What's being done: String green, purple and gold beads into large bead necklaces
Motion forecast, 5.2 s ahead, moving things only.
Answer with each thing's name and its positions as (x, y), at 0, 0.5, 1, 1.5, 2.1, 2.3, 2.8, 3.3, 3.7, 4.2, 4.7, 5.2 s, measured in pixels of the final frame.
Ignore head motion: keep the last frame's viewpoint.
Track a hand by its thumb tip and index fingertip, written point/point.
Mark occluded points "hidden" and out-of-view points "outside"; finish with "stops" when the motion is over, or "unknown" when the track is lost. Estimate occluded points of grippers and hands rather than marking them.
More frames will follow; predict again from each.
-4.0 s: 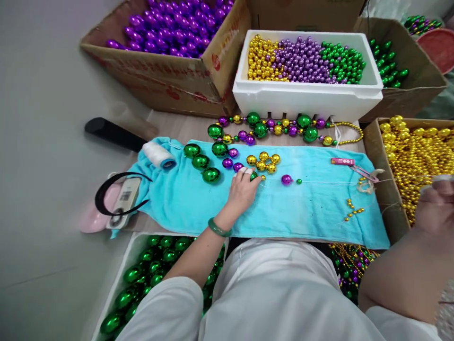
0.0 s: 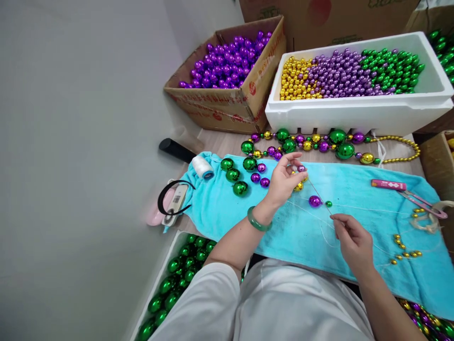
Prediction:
long beading needle with thread: (319, 197) (324, 187) (321, 194) (318, 194) (318, 199) (320, 201) (322, 204) (324, 205) (330, 207) (340, 204) (328, 186) (339, 181)
small lilac bead: (301, 170) (337, 209) (333, 212) (332, 212) (330, 212) (332, 213) (331, 213) (332, 214) (334, 212) (342, 207) (342, 206) (354, 209)
medium gold bead: hidden (292, 174) (289, 174) (293, 173) (299, 181) (302, 184) (306, 184) (311, 186) (325, 195) (336, 198) (335, 197) (347, 199)
left hand: (311, 176)/(303, 157) (291, 183)/(291, 182) (291, 181)/(294, 170) (296, 180)/(294, 167) (300, 186)/(300, 166) (304, 189)/(303, 167) (306, 192)/(306, 166) (311, 193)/(311, 167) (326, 203)/(329, 181) (373, 87)/(378, 86) (383, 72)/(385, 76) (379, 88)/(387, 82)
right hand: (335, 222)/(330, 219) (341, 219)/(337, 216) (338, 222)/(334, 219) (337, 221)/(333, 218) (337, 221)/(332, 218) (338, 221)/(333, 218) (337, 221)/(333, 218) (337, 220)/(332, 220) (339, 219)/(335, 219) (347, 213)/(341, 215) (347, 212)/(341, 216) (357, 217)/(353, 216)

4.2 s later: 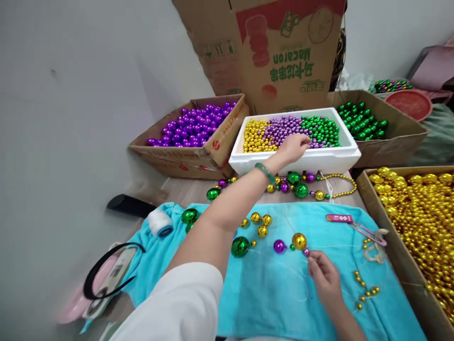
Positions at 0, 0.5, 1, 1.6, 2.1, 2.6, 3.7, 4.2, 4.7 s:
long beading needle with thread: (304, 248) (292, 229) (301, 223) (274, 239) (271, 240) (276, 235) (264, 236) (269, 242) (271, 257)
small lilac bead: (306, 252) (305, 254) (315, 255) (302, 263) (299, 263) (303, 261) (296, 263) (296, 261) (300, 268)
medium gold bead: (299, 242) (299, 241) (310, 242) (287, 253) (283, 254) (290, 253) (282, 253) (281, 254) (280, 266)
small green bead: hidden hidden (307, 150) (257, 222) (252, 227) (285, 242) (275, 242) (275, 244) (277, 257)
medium purple bead: (231, 234) (231, 234) (231, 234) (231, 234) (231, 234) (231, 234) (237, 231) (244, 244) (251, 257)
left hand: (307, 147)/(310, 146) (317, 133)/(320, 134) (307, 151)/(312, 146) (250, 227)/(254, 219) (245, 235)/(245, 220) (227, 228)/(228, 222) (235, 225)/(242, 220) (244, 247)/(250, 228) (253, 250)/(259, 245)
right hand: (310, 259)/(307, 261) (311, 257)/(308, 262) (320, 262)/(316, 260) (301, 278)/(300, 275) (296, 278)/(295, 274) (299, 275)/(300, 272) (294, 276)/(294, 273) (294, 275)/(292, 272) (293, 277)/(291, 261)

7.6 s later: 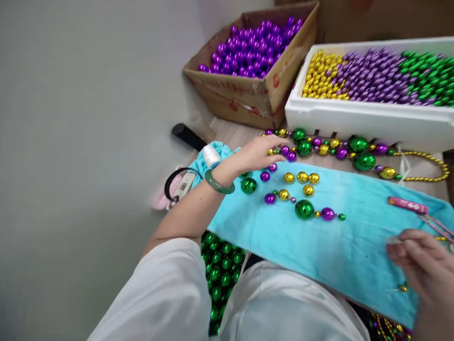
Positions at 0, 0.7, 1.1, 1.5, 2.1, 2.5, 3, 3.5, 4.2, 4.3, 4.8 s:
long beading needle with thread: hidden (356, 210) (352, 209) (335, 201) (324, 215) (325, 217) (332, 224) (328, 208) (312, 221) stops
small gold bead: hidden hidden hidden (318, 168) (304, 184) (302, 185) (309, 201) (339, 237) (327, 246) (327, 247) (330, 250)
large green bead: (248, 186) (248, 186) (248, 186) (248, 186) (248, 186) (248, 186) (248, 186) (250, 186) (273, 195) stops
left hand: (285, 157)/(292, 144) (326, 98)/(327, 94) (339, 87)/(345, 81) (317, 167)/(319, 162) (305, 191)/(301, 177) (305, 193)/(301, 177) (313, 210)/(310, 177) (255, 193)/(251, 178) (264, 185)/(283, 189) (265, 185)/(285, 191) (266, 186)/(285, 194)
right hand: (396, 239)/(393, 237) (349, 235)/(346, 233) (351, 236)/(348, 234) (350, 245)/(345, 240) (339, 254)/(335, 251) (340, 254)/(335, 251) (341, 250)/(337, 246) (341, 249)/(339, 246) (332, 258)/(328, 253) (333, 260)/(329, 255) (337, 264)/(333, 260)

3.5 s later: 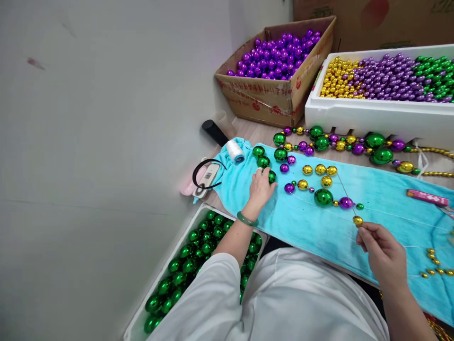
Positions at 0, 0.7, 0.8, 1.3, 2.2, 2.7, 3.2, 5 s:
long beading needle with thread: (346, 194) (331, 206) (331, 207) (332, 208) (340, 218) (342, 220) (344, 221) hidden
small gold bead: (358, 221) (347, 228) (347, 229) (350, 231) (351, 230) (352, 231) (352, 231) hidden
large green bead: (270, 176) (298, 176) (299, 177) (300, 178) (323, 196) (329, 203) (330, 205) hidden
left hand: (274, 184)/(271, 169) (290, 168)/(306, 173) (290, 168)/(308, 174) (291, 169)/(309, 177) (323, 198)/(329, 183) (325, 211)/(335, 187) (330, 215)/(337, 189) (354, 253)/(361, 245)
right hand: (360, 230)/(358, 229) (352, 238)/(347, 236) (353, 240)/(348, 237) (358, 243)/(353, 240) stops

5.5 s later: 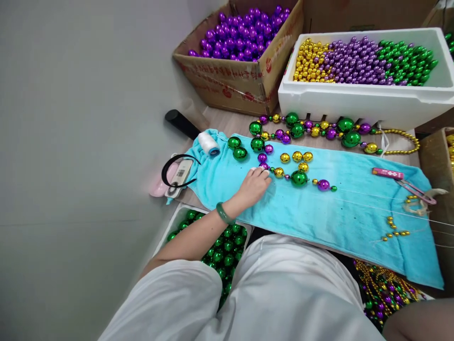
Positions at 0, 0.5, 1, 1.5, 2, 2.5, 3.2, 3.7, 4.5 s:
long beading needle with thread: hidden hidden (349, 170) (345, 168) (337, 167) (349, 166) (315, 179) (311, 182) (314, 185)
small lilac bead: hidden hidden hidden hidden hidden hidden (298, 147) (292, 153) (295, 156)
left hand: (267, 183)/(270, 184) (259, 157)/(258, 139) (310, 76)/(313, 73) (305, 86)/(315, 81) (336, 69)/(340, 69) (345, 83)/(350, 79) (298, 145)/(300, 143) (293, 156)/(291, 149) (298, 159)/(293, 150)

